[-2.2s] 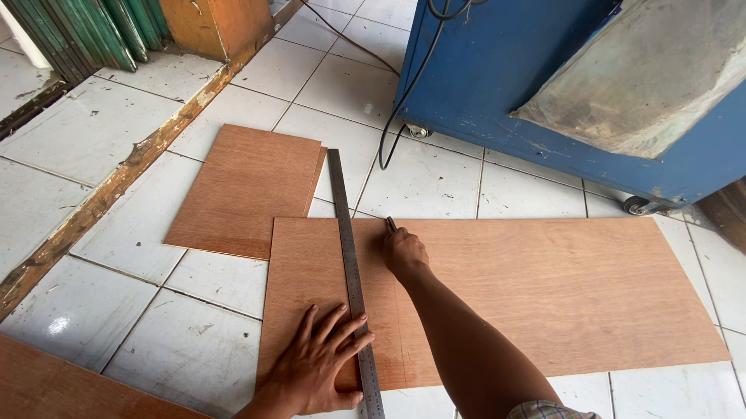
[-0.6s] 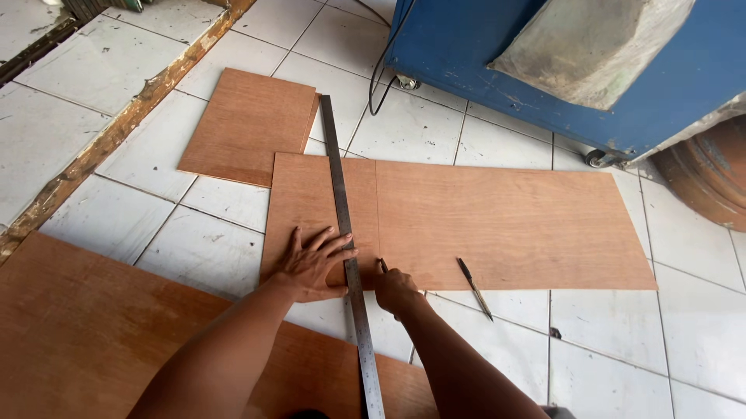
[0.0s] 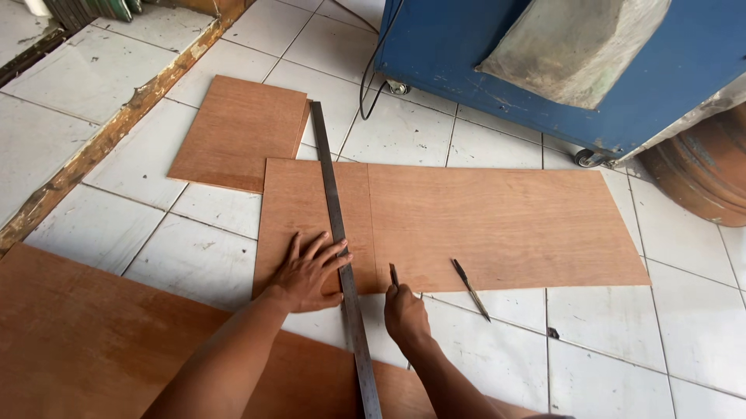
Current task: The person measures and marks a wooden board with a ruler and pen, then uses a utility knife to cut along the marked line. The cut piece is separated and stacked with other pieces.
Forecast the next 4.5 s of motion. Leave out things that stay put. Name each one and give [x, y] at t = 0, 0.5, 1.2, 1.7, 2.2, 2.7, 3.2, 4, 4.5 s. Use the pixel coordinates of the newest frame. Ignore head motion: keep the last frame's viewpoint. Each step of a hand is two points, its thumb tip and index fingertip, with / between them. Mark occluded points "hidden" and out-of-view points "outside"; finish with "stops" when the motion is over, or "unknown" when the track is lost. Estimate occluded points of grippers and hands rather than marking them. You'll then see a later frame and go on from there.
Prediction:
long steel ruler: [343, 256] [334, 211] [334, 208] [334, 218] [342, 260] [342, 262] [400, 240] [399, 217] [399, 217]
metal utility knife: [394, 276] [369, 173] [369, 170] [371, 198] [376, 280] [370, 281] [404, 241] [384, 245] [334, 176]
small rectangular plywood piece: [317, 226] [314, 229] [314, 230] [313, 222] [313, 225] [316, 228] [323, 221] [284, 222] [232, 139]
left hand: [343, 297]/[353, 255] [341, 297]/[350, 250] [342, 296]/[351, 251] [345, 294]/[350, 245] [340, 295]/[348, 259] [331, 290]/[334, 239] [280, 249]/[265, 251] [218, 219]/[230, 242] [130, 127]/[112, 125]
right hand: [396, 288]/[396, 301] [370, 184]/[377, 188] [369, 183]/[374, 187] [371, 206]/[375, 218] [377, 305]/[382, 306] [349, 298]/[371, 299] [391, 260]/[414, 257] [368, 249]/[373, 252] [311, 184]/[315, 182]

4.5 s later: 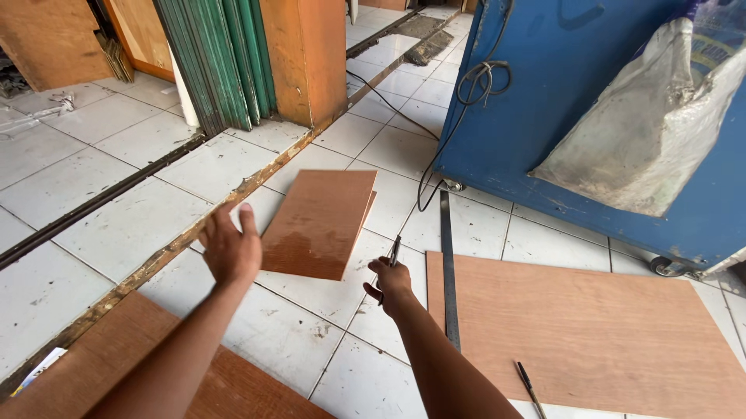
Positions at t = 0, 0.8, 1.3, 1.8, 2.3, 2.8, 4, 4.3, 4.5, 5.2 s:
long steel ruler: [450, 297] [454, 328] [450, 248] [553, 374] [570, 384] [579, 388] outside outside [586, 418] [577, 411]
metal utility knife: [393, 258] hidden hidden [581, 379] [561, 356] outside stops
black ballpoint pen: [530, 390] [530, 390] [530, 390] [530, 390] [530, 390] [530, 390] [551, 392] [543, 390] [539, 388] [539, 376]
left hand: [245, 207]/[232, 205] [432, 404]/[438, 356] [375, 347]/[373, 313] [378, 351]/[373, 317] [384, 354]/[378, 315] [391, 363]/[387, 329] [381, 326]/[359, 317] [378, 325]/[359, 319] [376, 324]/[358, 319] [386, 330]/[361, 320]
right hand: [372, 263]/[376, 261] [441, 354]/[457, 343] [447, 264]/[453, 261] [606, 403]/[587, 381] [563, 377]/[567, 365] [425, 394]/[447, 399] [519, 397]/[529, 380] [509, 395]/[521, 378] [506, 394]/[517, 378] [522, 367]/[517, 359]

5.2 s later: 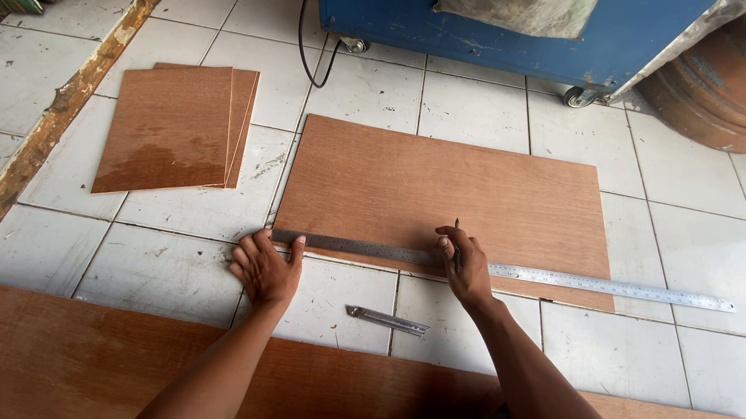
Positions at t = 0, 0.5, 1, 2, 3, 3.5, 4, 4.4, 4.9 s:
black ballpoint pen: [457, 244] [427, 224] [419, 211] [420, 207] [416, 206] [418, 213] [421, 213] [420, 214] [439, 197]
right hand: [442, 239]/[438, 232] [418, 228]/[403, 231] [405, 235]/[404, 238] [417, 226]/[412, 223] [404, 237]/[405, 239] [403, 241]/[404, 242] [404, 241]/[403, 243] [404, 240]/[405, 242] [416, 228]/[403, 235]

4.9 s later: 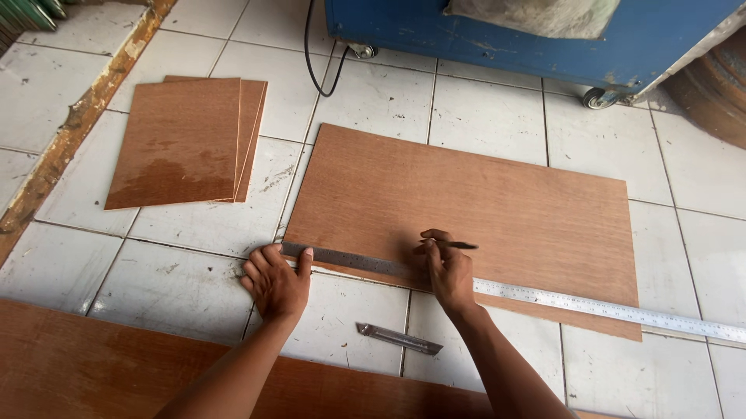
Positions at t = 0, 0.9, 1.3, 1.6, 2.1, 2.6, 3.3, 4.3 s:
long steel ruler: [504, 290] [508, 295] [490, 294] [500, 286] [478, 209] [467, 200] [462, 198] [460, 197]
black ballpoint pen: [449, 243] [439, 273] [427, 279] [426, 270] [414, 212] [413, 207] [408, 205] [410, 169]
long plywood board: [466, 227] [443, 252] [439, 263] [435, 259] [431, 254] stops
left hand: [309, 254]/[279, 253] [245, 294]/[249, 258] [250, 304]/[246, 302] [275, 263]/[267, 247] [287, 198]/[259, 202] [297, 193]/[260, 197] [284, 193]/[261, 198] [295, 193]/[260, 198]
right hand: [427, 243]/[414, 251] [438, 281]/[430, 268] [425, 284]/[419, 275] [427, 274]/[416, 264] [414, 217]/[408, 205] [402, 210]/[408, 198] [401, 204]/[398, 196] [383, 175]/[388, 187]

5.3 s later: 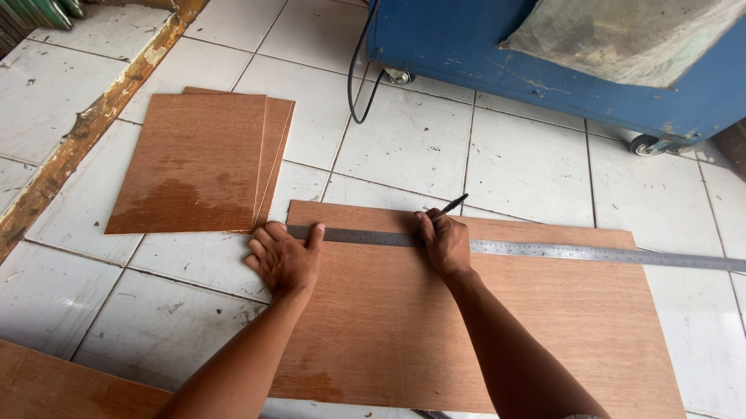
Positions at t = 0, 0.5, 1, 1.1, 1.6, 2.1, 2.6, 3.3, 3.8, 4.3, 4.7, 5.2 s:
long steel ruler: [507, 249] [507, 249] [504, 249] [505, 249] [523, 257] [518, 276] [373, 260] [348, 311] [354, 323] [346, 303] [348, 276] [348, 260]
metal utility knife: [431, 414] [431, 414] [431, 414] [431, 414] [431, 414] [431, 414] [431, 414] [431, 414] [414, 409] [399, 355] [375, 360] [376, 368]
black ballpoint pen: [446, 208] [446, 211] [446, 209] [453, 211] [543, 264] [516, 278] [464, 285] [398, 294] [474, 256] stops
long plywood board: [466, 306] [466, 306] [466, 306] [466, 306] [453, 303] [450, 290] [395, 246] [402, 254] stops
left hand: [320, 228]/[283, 232] [320, 229]/[283, 232] [320, 229]/[283, 232] [321, 229]/[284, 231] [276, 271]/[250, 261] [259, 269]/[267, 276] [214, 274]/[223, 287] [376, 376]/[366, 330] [378, 362]/[363, 320] [356, 345]/[340, 294] [352, 307]/[341, 260] [353, 292]/[342, 248]
right hand: [418, 214]/[422, 228] [416, 214]/[422, 228] [417, 214]/[422, 228] [418, 211]/[418, 223] [525, 277]/[532, 250] [498, 271]/[506, 276] [352, 232]/[359, 237] [415, 330]/[419, 321] outside/[428, 403] [398, 368]/[389, 350] [358, 380]/[372, 343] [373, 377]/[378, 336]

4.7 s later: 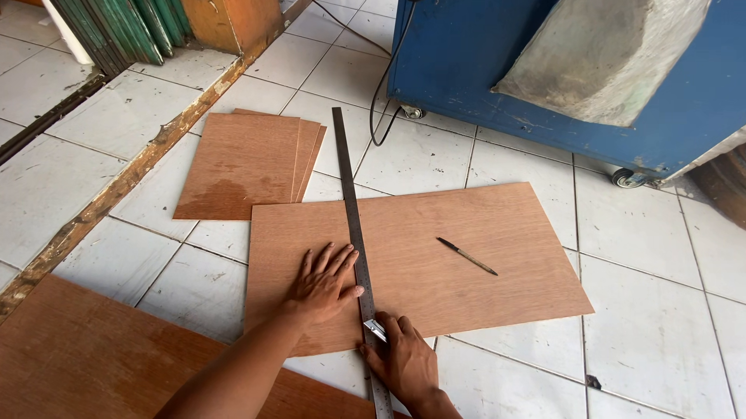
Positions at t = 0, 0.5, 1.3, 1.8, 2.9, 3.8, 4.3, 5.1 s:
left hand: [361, 288]/[356, 251] [363, 276]/[357, 242] [368, 313]/[360, 240] stops
right hand: [362, 344]/[376, 318] [374, 347]/[381, 315] [378, 348]/[382, 325] [367, 354]/[386, 335] [364, 354]/[378, 325] [364, 354]/[379, 323] stops

